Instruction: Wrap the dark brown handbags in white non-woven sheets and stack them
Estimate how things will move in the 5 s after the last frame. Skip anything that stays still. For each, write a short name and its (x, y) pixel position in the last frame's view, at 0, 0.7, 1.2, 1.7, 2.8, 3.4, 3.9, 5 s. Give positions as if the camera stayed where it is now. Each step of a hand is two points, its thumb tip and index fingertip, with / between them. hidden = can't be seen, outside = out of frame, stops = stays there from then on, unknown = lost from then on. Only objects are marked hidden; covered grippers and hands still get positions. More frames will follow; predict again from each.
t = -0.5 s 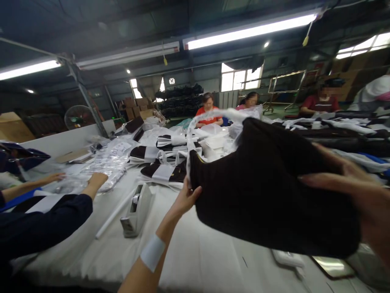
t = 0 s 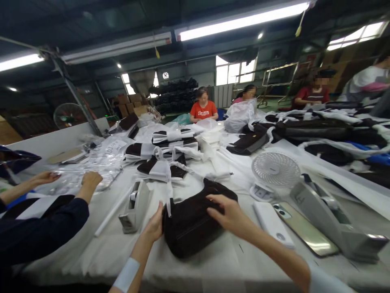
dark brown handbag: (196, 220) (207, 213) (208, 227) (206, 221) (204, 213) (202, 205) (201, 201) (204, 204)
left hand: (167, 196)/(178, 203) (177, 195)/(166, 179) (179, 205)/(170, 197) unknown
right hand: (209, 208)/(205, 193) (227, 186)/(224, 180) (232, 204)/(230, 202) (234, 231)/(239, 210) (229, 222)/(225, 227) (227, 218)/(216, 209) (227, 218)/(215, 204) (223, 208)/(211, 203)

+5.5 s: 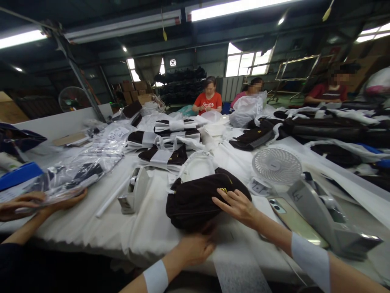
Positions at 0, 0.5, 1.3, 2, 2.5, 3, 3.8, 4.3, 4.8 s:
dark brown handbag: (204, 200) (211, 220) (204, 207) (207, 209) (209, 203) (208, 205) (208, 208) stops
left hand: (214, 245)/(217, 226) (215, 278)/(218, 246) (201, 252)/(209, 235) (220, 236)/(221, 223) (219, 227)/(224, 220) unknown
right hand: (227, 202)/(213, 198) (245, 229)/(227, 222) (229, 218)/(213, 212) (231, 228)/(221, 219) (203, 154)/(199, 149) unknown

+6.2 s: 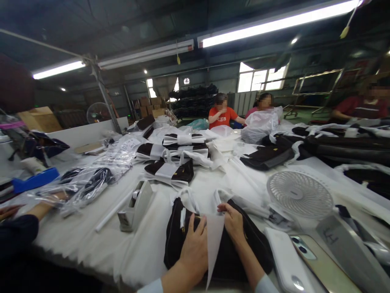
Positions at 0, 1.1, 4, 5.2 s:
long white non-woven strip: (214, 240) (223, 261) hidden hidden
folded white non-woven sheet: hidden (245, 190) (243, 172) (231, 199)
right hand: (227, 211)/(218, 204) (234, 254)/(217, 241) (266, 192)/(264, 191) (234, 196)/(236, 195)

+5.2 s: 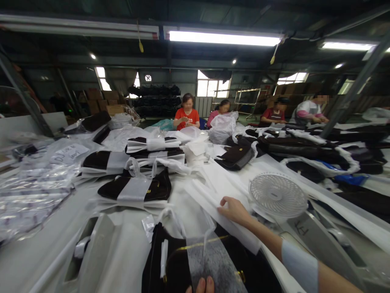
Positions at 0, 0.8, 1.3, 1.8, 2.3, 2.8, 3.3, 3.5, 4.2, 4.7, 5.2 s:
dark brown handbag: hidden hidden (209, 277) (211, 287) outside (213, 281) (207, 279) (207, 286) outside (203, 277) (201, 272)
long white non-woven strip: hidden hidden (217, 282) outside outside outside outside outside outside outside outside
folded white non-woven sheet: (219, 213) (206, 211) (212, 210) (276, 212) outside outside outside outside stops
right hand: (221, 208)/(221, 206) (211, 218)/(212, 211) (214, 215)/(211, 210) (284, 233)/(273, 222) outside outside outside outside outside outside/(203, 286) outside/(198, 273)

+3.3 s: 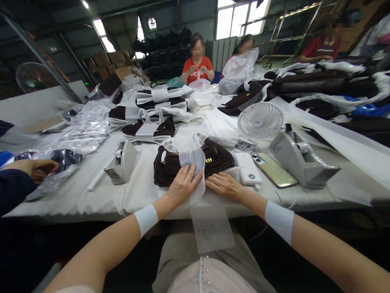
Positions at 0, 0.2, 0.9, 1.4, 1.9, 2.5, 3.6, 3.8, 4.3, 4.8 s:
long white non-woven strip: (204, 191) (204, 189) (202, 182) (199, 180) (200, 184) (201, 181) (198, 191) (199, 206) (196, 172) (193, 171)
folded white non-woven sheet: (198, 187) (205, 199) stops
left hand: (194, 182)/(201, 173) (194, 182)/(203, 173) (193, 183)/(205, 176) (193, 183)/(198, 174) (188, 170)/(190, 164) (194, 176)/(189, 161) (190, 176)/(193, 166) (189, 185)/(193, 175) (189, 186)/(186, 185) (180, 173)/(181, 170)
right hand: (211, 184)/(206, 186) (220, 174)/(211, 169) (195, 159)/(184, 152) (199, 184)/(190, 164) (199, 182)/(188, 160) (205, 171)/(191, 159) (204, 193)/(195, 191) (203, 207)/(193, 203) (201, 170)/(203, 176) (204, 165)/(210, 176)

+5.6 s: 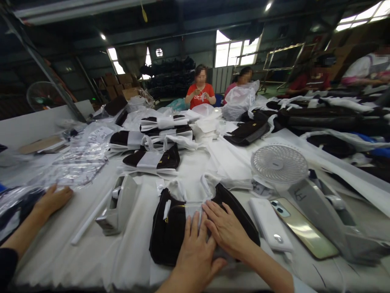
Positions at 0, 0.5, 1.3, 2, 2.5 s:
dark brown handbag: (201, 228) (194, 232) (192, 231) (192, 237) (201, 232)
long white non-woven strip: (201, 220) (203, 230) (203, 230) (204, 232) (205, 227)
piece of clear tape: hidden hidden outside (388, 291) (201, 203)
left hand: (221, 258)/(216, 223) (213, 251)/(217, 231) (213, 252)/(216, 231) (215, 254)/(218, 231) (224, 259)/(218, 224)
right hand: (205, 221)/(197, 209) (385, 223)/(381, 232) outside outside (205, 204)/(205, 208)

